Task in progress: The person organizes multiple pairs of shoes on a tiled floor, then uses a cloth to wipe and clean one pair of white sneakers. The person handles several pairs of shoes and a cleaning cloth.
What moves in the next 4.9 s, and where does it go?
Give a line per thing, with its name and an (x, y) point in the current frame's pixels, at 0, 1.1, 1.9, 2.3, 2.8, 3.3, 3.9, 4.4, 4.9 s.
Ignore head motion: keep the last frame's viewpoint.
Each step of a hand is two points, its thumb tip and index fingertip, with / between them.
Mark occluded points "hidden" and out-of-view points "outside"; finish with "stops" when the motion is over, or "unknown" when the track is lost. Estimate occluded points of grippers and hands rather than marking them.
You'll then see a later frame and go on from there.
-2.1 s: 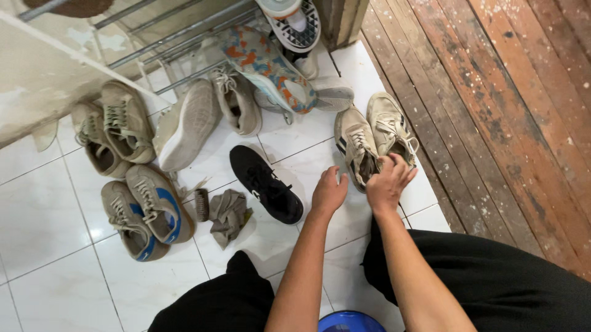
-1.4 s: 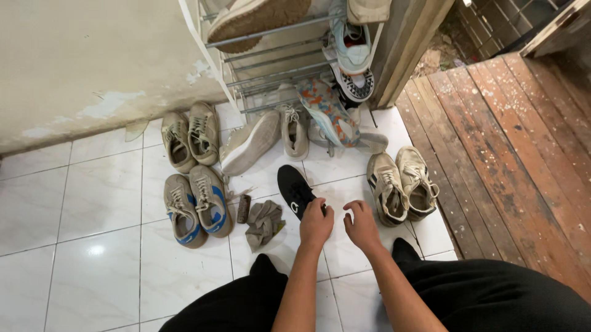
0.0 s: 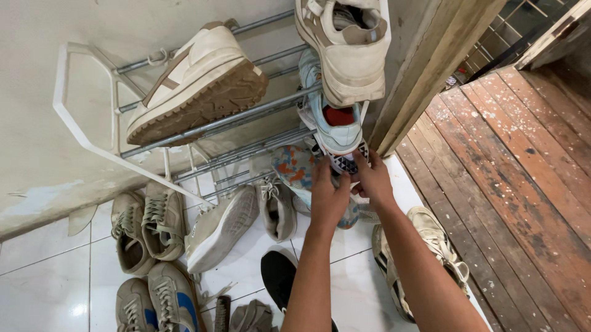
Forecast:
black sneaker with white logo: (281, 279) (281, 279) (281, 279) (293, 285) (324, 277) (324, 287) (326, 306) stops
black sneaker with white logo: (345, 159) (371, 235) (348, 289) (365, 282) (362, 270) (360, 273) (366, 281) stops
left hand: (344, 174)/(327, 152) (416, 295)/(345, 262) outside/(329, 307) (325, 328)/(287, 319) (343, 325)/(316, 294) (343, 328)/(317, 297) outside outside (213, 302)/(201, 291)
right hand: (357, 153)/(366, 151) (404, 299)/(418, 288) (381, 327)/(377, 324) (380, 324)/(394, 315) (368, 321)/(372, 302) (366, 329)/(370, 307) outside outside (279, 286)/(277, 254)

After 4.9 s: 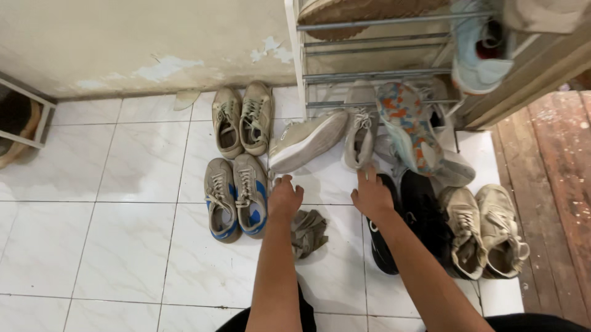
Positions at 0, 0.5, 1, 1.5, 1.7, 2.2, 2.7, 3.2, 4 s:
gray knit sneaker: (307, 141) (307, 141) (314, 151) (319, 168) (319, 168) (323, 164) (335, 180) stops
gray knit sneaker: (360, 129) (357, 125) (349, 141) (352, 165) (352, 166) (354, 162) (355, 169) stops
left hand: (297, 187)/(288, 177) (297, 165)/(265, 145) (324, 178)/(302, 178) (328, 214)/(318, 192) (331, 211)/(314, 184) (334, 206)/(314, 181) (348, 231)/(337, 214) (382, 255)/(373, 238) (402, 211)/(392, 198)
right hand: (355, 192)/(360, 168) (347, 173)/(351, 155) (338, 183)/(340, 173) (340, 211)/(346, 203) (341, 212)/(346, 204) (340, 210)/(347, 200) (382, 227)/(393, 210) (436, 236)/(446, 225) (438, 224)/(450, 214)

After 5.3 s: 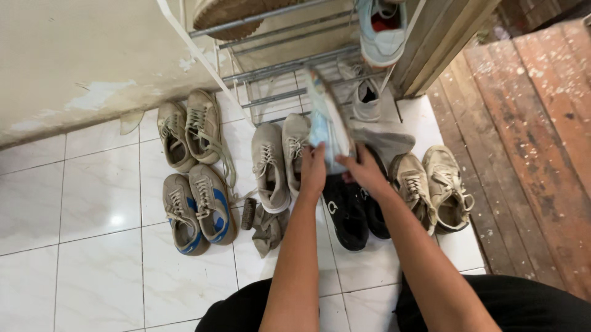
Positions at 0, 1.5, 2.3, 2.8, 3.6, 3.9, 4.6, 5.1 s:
light blue sneaker with camouflage sole: (327, 122) (294, 140) (280, 197) (291, 248) (293, 255) (290, 255) (286, 231) (286, 231)
light blue sneaker with camouflage sole: (382, 30) (383, 28) (303, 156) (321, 234) (322, 242) (320, 239) (330, 249) (330, 249)
left hand: (320, 146)/(314, 145) (294, 163)/(281, 157) (283, 226)/(278, 222) (292, 282)/(284, 274) (296, 281)/(281, 275) (291, 276)/(281, 273) (308, 213)/(300, 214) (339, 149)/(329, 149)
right hand: (340, 159)/(348, 146) (373, 66)/(394, 24) (313, 218)/(329, 200) (325, 296)/(340, 287) (328, 302)/(334, 290) (321, 291)/(330, 269) (353, 198)/(358, 197) (388, 146)/(402, 127)

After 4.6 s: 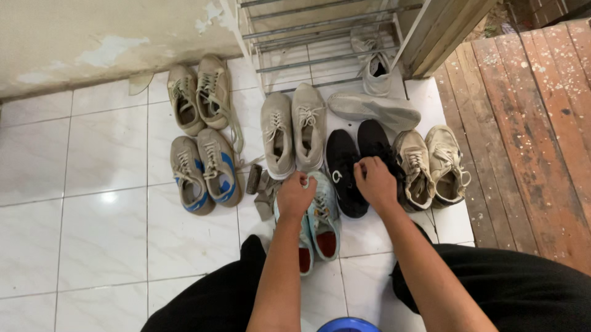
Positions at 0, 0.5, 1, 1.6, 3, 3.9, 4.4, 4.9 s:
white sneaker with dark lining: (374, 111) (374, 111) (364, 104) (348, 97) (322, 105) (260, 188) (226, 241) (237, 236)
white sneaker with dark lining: (373, 65) (373, 65) (373, 65) (373, 65) (362, 74) (290, 150) (258, 207) (271, 210)
left hand: (312, 178)/(305, 179) (345, 120)/(335, 121) (356, 113)/(338, 116) (364, 102)/(337, 110) (316, 107)/(303, 95) (245, 201)/(236, 185) (213, 266)/(204, 249) (228, 259)/(218, 245)
right hand: (356, 165)/(361, 165) (389, 123)/(404, 105) (382, 123)/(391, 100) (358, 123)/(361, 111) (364, 95)/(374, 86) (296, 208)/(306, 193) (259, 268)/(267, 256) (267, 269)/(267, 257)

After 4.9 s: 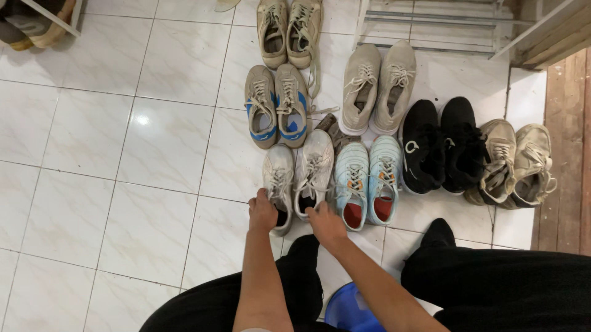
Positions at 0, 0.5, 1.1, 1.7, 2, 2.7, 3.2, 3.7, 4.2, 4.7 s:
cream sneaker with tan stripes: outside outside outside outside outside outside outside outside outside (474, 12)
cream sneaker with tan stripes: hidden hidden hidden outside outside outside outside outside outside (524, 28)
left hand: (271, 204)/(264, 189) (298, 167)/(293, 157) (370, 130)/(367, 117) outside outside outside outside outside outside (483, 76)/(487, 47)
right hand: (308, 222)/(310, 212) (320, 205)/(325, 187) (399, 149)/(405, 139) (559, 6)/outside outside outside outside outside outside (532, 56)/(583, 46)

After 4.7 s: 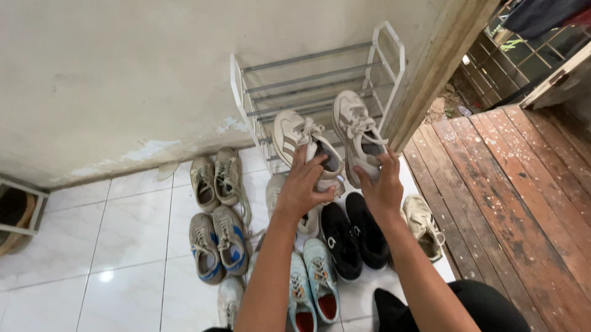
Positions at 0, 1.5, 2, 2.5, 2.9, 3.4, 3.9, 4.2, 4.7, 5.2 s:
cream sneaker with tan stripes: (307, 149) (295, 259) (297, 254) stops
cream sneaker with tan stripes: (360, 136) (331, 250) (339, 250) (339, 250) (339, 250) (339, 250) (339, 250) (339, 250) (331, 244) (329, 246)
gray cleaning cloth: hidden (274, 243) (274, 243) (274, 243) (274, 243) (266, 241) (282, 223) (311, 228) (350, 251) (345, 259)
left hand: (331, 187)/(321, 171) (297, 307)/(295, 291) (266, 278)/(260, 268) (261, 261)/(259, 242) (262, 260)/(258, 243) (269, 253)/(260, 229) (274, 227)/(271, 215) (306, 235)/(300, 215) (343, 269)/(319, 257) (345, 269)/(313, 261)
right hand: (356, 167)/(379, 155) (321, 300)/(321, 279) (282, 282)/(280, 271) (281, 261)/(279, 248) (282, 258)/(280, 251) (264, 238)/(262, 229) (293, 224)/(295, 211) (316, 225)/(312, 218) (357, 253)/(363, 240) (345, 265)/(348, 251)

